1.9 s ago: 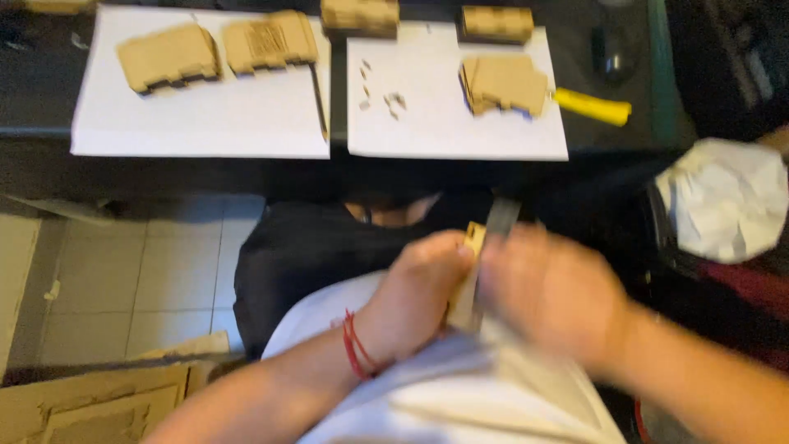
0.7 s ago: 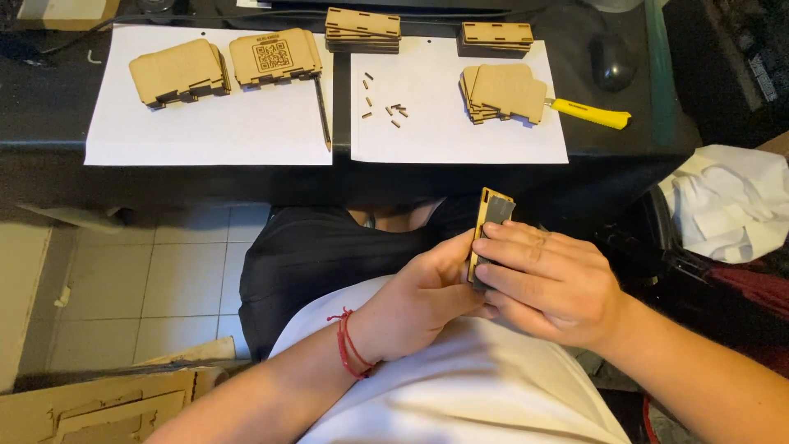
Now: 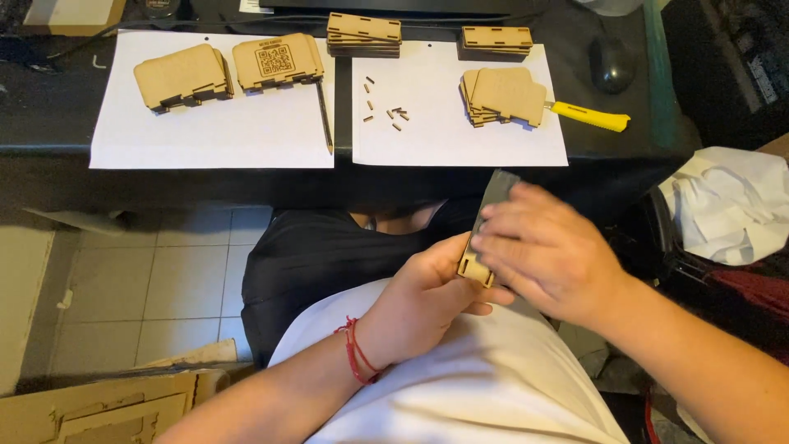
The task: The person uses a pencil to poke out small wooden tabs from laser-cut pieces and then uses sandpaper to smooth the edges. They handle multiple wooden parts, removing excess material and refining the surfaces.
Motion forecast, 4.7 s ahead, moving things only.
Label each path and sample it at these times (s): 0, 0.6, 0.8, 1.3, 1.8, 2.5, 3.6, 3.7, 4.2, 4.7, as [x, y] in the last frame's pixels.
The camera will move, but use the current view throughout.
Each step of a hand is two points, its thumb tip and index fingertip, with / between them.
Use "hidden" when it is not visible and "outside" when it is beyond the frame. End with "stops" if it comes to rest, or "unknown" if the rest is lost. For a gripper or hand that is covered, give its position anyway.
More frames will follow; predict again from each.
slotted wooden strip: [478, 253] [487, 243] [494, 231] [483, 229] [486, 234] [494, 245] [472, 256] [488, 256] [472, 222] [469, 220]
dark gray sandpaper piece: [493, 207] [526, 165] [538, 165] [537, 224] [514, 225] [529, 211] [477, 222] [472, 227] [504, 220] [484, 212]
left hand: [484, 284]/[507, 262] [482, 276]/[494, 264] [469, 269]/[490, 259] [474, 252]/[468, 272] [480, 258]/[443, 280] [481, 267]/[454, 285] [478, 267]/[474, 257] [471, 258]/[481, 243] [462, 234]/[456, 236] [462, 236]/[447, 255]
right hand: [488, 259]/[475, 245] [511, 223]/[505, 231] [558, 195]/[546, 196] [558, 216]/[551, 209] [530, 220]/[516, 223] [535, 229]/[532, 221] [492, 231]/[486, 225] [481, 242]/[476, 234] [513, 223]/[504, 223] [487, 220]/[479, 218]

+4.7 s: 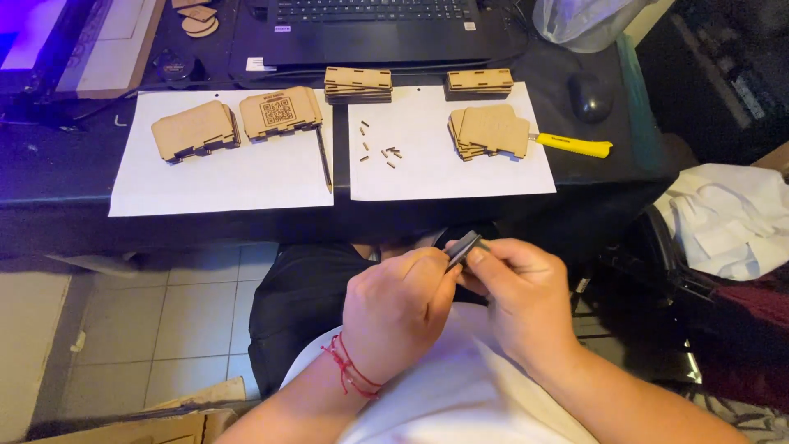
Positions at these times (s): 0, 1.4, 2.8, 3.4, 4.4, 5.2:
slotted wooden strip: [457, 254] [461, 241] [364, 67] stops
dark gray sandpaper piece: [472, 245] [479, 227] [513, 213] [526, 215] [516, 222] [530, 238]
bunch of small wooden tabs: [364, 139] [364, 139] [364, 139] [394, 146] stops
left hand: [450, 269]/[437, 288] [465, 249]/[446, 262] [364, 148]/[379, 131] [402, 152]/[401, 134] [400, 142]/[406, 145] [392, 141]/[395, 137]
right hand: [475, 252]/[468, 251] [491, 233]/[484, 217] [529, 247]/[517, 219] [536, 245]/[531, 221] [538, 263]/[526, 230] [553, 286]/[538, 248]

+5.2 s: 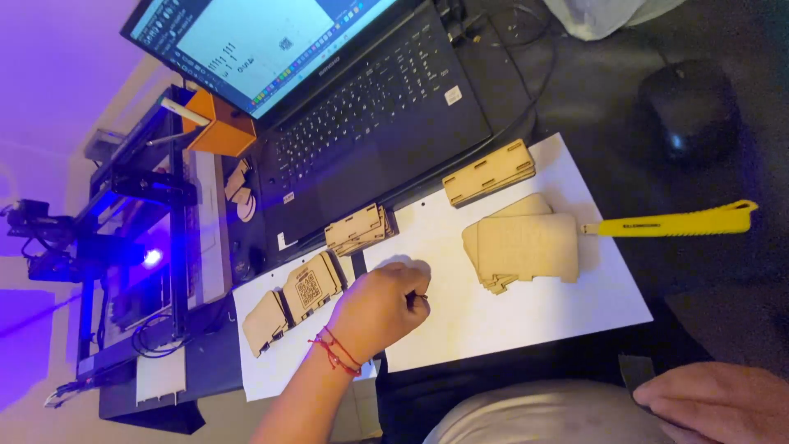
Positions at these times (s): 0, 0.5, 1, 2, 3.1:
dark gray sandpaper piece: [636, 374] [672, 366] [726, 384] [692, 385] hidden
left hand: [408, 300]/[406, 301] [422, 169]/[428, 172] outside [407, 304]/[401, 315] outside
right hand: outside/[650, 401] [742, 437]/[683, 390] outside/[710, 398] outside/[720, 402] unknown

